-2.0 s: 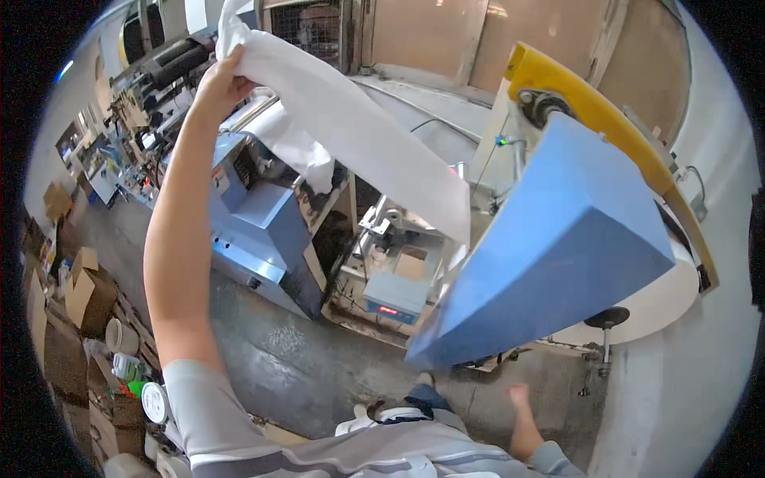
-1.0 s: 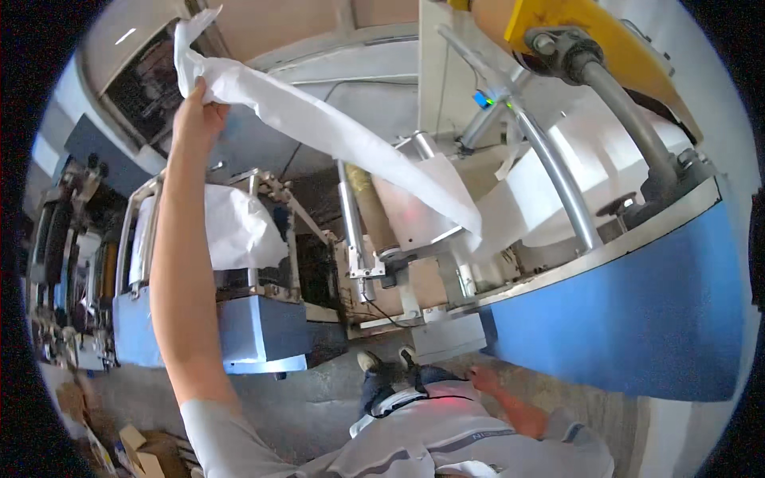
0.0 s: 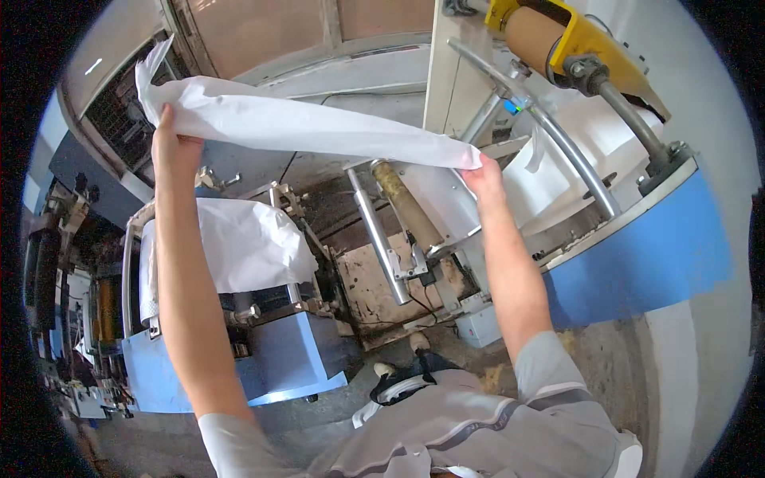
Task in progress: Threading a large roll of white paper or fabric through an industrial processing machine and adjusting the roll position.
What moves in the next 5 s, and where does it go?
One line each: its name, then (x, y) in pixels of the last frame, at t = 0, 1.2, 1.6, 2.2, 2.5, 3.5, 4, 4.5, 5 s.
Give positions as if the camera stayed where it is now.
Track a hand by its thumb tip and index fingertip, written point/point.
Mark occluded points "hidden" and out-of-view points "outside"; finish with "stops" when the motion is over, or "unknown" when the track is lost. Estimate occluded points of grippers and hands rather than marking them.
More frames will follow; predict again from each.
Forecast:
long white paper strip: (317, 127) (395, 196) (399, 191) (415, 214) (411, 211) (416, 204) (414, 203) (424, 198) (427, 196)
left hand: (171, 107)/(179, 100) (363, 236)/(355, 226) (373, 211)/(363, 198) (380, 224)/(382, 216) (374, 240)/(376, 233) (399, 248)/(391, 232) (391, 245)/(377, 232) (367, 237)/(361, 233) (371, 207)/(366, 208)
right hand: (484, 154)/(473, 148) (472, 169)/(461, 168) (478, 172)/(467, 169) (484, 177)/(473, 174) (473, 176)/(464, 174) (481, 175)/(472, 174) (482, 177)/(472, 176) (480, 174)/(470, 172) (472, 180)/(462, 175)

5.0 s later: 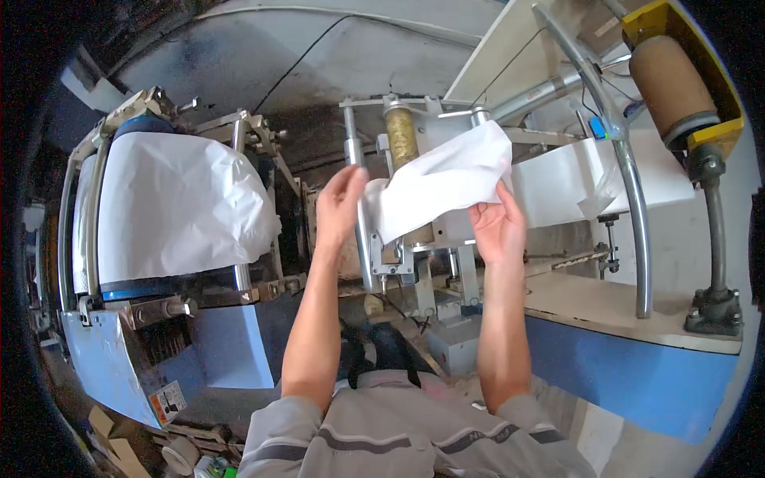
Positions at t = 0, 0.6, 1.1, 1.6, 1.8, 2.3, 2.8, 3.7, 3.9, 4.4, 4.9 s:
long white paper strip: (440, 182) (448, 178) (466, 167) (454, 169) (445, 168) (429, 179) (428, 180) (392, 158) (399, 160) (372, 204) (414, 188)
crumpled white paper sheet: (185, 206) (185, 206) (185, 206) (185, 206) (185, 206) (185, 206) (185, 206) (182, 219) (181, 211) (175, 215) (166, 214)
left hand: (362, 174)/(353, 168) (443, 156)/(420, 155) (416, 108)/(408, 111) (376, 119)/(366, 112) (399, 188)/(387, 176) (359, 233)/(369, 244) (349, 226)/(353, 223) (341, 209)/(337, 200) (335, 207)/(330, 199) (318, 213)/(322, 216) (346, 206)/(339, 196)
right hand: (506, 186)/(494, 171) (499, 186)/(485, 171) (490, 203)/(479, 195) (474, 208)/(467, 207) (473, 208)/(466, 210) (478, 211)/(475, 214) (468, 216)/(466, 220) (311, 200)/(316, 179) (321, 210)/(334, 191) (338, 128)/(346, 129) (300, 160)/(308, 135)

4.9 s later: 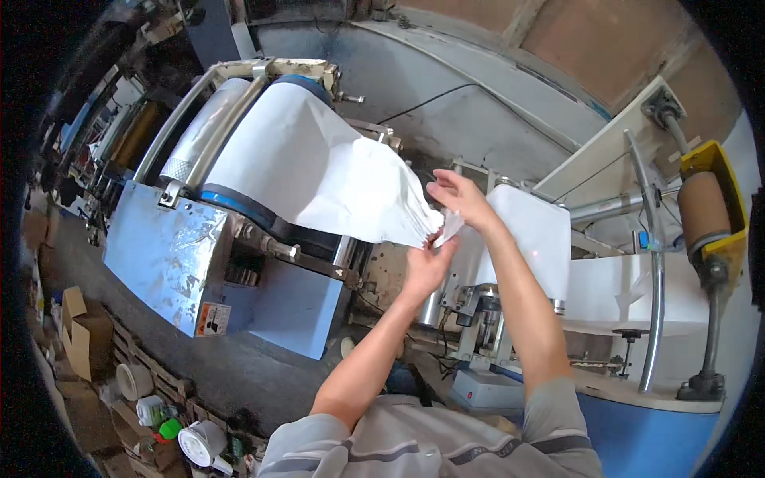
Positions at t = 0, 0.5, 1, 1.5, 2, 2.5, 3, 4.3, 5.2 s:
crumpled white paper sheet: (317, 167) (306, 166) (306, 166) (306, 166) (296, 154) (320, 98) outside (311, 40) (214, 115)
left hand: (456, 238)/(451, 229) (471, 271)/(468, 262) (475, 286)/(474, 270) (406, 231)/(398, 224) (364, 230)/(351, 196) (352, 133)/(359, 94) (371, 12)/(370, 16) outside (301, 150)/(303, 130)
right hand: (433, 189)/(439, 173) (425, 221)/(433, 221) (443, 256)/(452, 254) (414, 190)/(421, 202) (346, 221)/(345, 184) (459, 113)/(455, 92) (528, 22)/(455, 8) (479, 89)/(495, 77) (353, 218)/(358, 196)

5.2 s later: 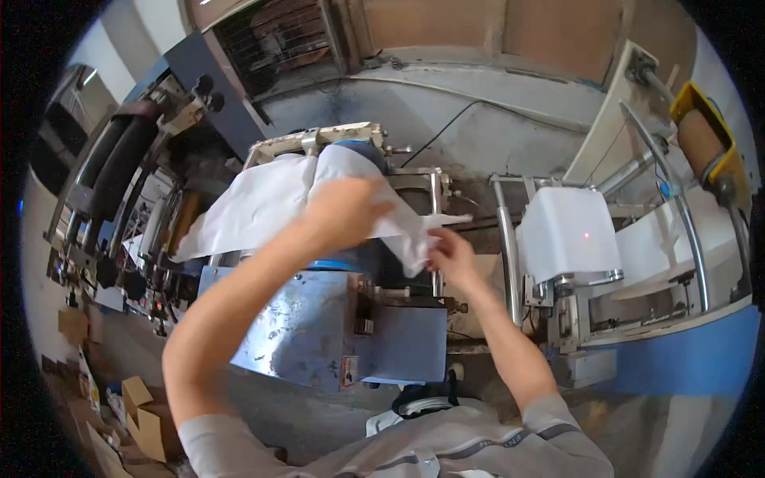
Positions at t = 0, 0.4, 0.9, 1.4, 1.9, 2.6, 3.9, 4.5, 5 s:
crumpled white paper sheet: (317, 191) (343, 201) (359, 207) (372, 209) (399, 220) (435, 206) stops
left hand: (390, 207)/(382, 189) (407, 237)/(396, 235) (420, 210)/(425, 234) (418, 232)/(404, 227) (496, 274)/(480, 260) (559, 358)/(558, 348) (655, 336)/(648, 331) (651, 332)/(648, 331) (680, 329)/(674, 327)
right hand: (434, 254)/(431, 234) (455, 263)/(454, 254) (424, 255)/(426, 248) (450, 250)/(448, 258) (468, 261)/(463, 262) (519, 432)/(522, 429) (674, 379)/(674, 373) (706, 246)/(722, 244) (705, 247)/(722, 244)

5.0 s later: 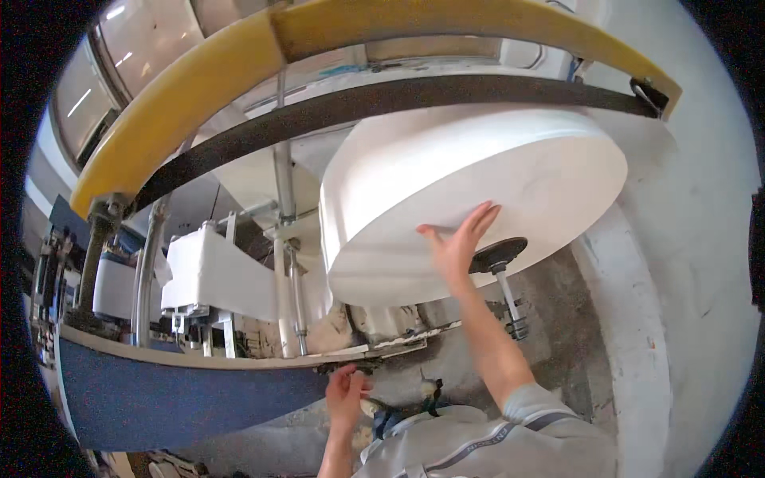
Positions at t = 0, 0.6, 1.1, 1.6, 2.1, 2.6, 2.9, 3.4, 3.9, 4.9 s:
large white paper roll: (466, 203) (466, 185) (473, 189) (479, 184) (468, 184) (465, 183) (465, 180) (466, 180) stops
left hand: (361, 375)/(358, 369) (376, 191)/(362, 178) (549, 150)/(551, 131) (577, 159)/(587, 134) (579, 161)/(586, 137) (579, 167)/(587, 132) (576, 165)/(579, 126) (569, 161)/(575, 124) (570, 152)/(573, 117) (601, 144)/(606, 122)
right hand: (421, 227)/(495, 203) (422, 229)/(487, 205) (511, 198)/(554, 171) (635, 154)/(637, 145) (621, 150)/(619, 149) (620, 155)/(619, 151) (624, 153)/(626, 149) (622, 160)/(624, 156) (623, 161)/(628, 157) (617, 154)/(617, 148)

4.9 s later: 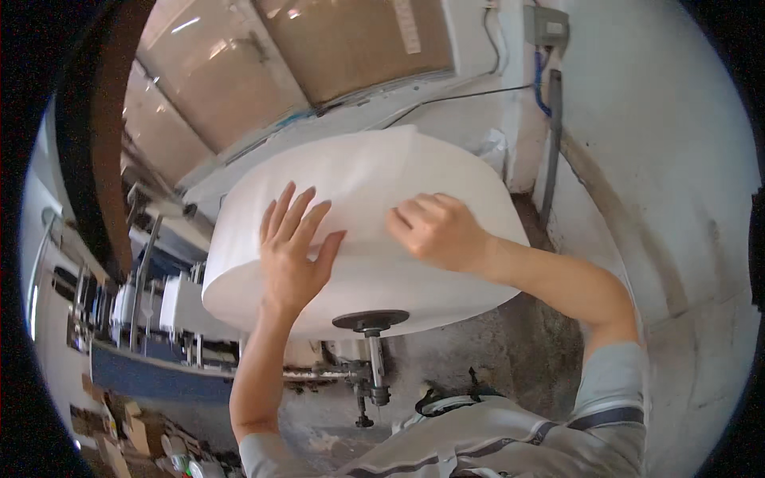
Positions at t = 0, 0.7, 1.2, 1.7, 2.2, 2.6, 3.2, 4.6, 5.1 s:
large white paper roll: (365, 239) (452, 244) (456, 247) (450, 243) (437, 237) (401, 224) (359, 237) (293, 282) (281, 268)
left hand: (339, 236)/(329, 203) (324, 227)/(333, 211) (312, 225)/(313, 208) (299, 224)/(308, 206) (287, 232)/(300, 213) (267, 232)/(276, 213) (237, 252)/(236, 246) (261, 319)/(264, 323) (245, 317)/(249, 310)
right hand: (413, 229)/(407, 220) (532, 249)/(535, 244) (535, 261)/(538, 260) (539, 265)/(541, 264) (531, 250)/(535, 249) (508, 233)/(509, 227) (429, 252)/(412, 210) (405, 231)/(421, 165) (406, 241)/(427, 169)

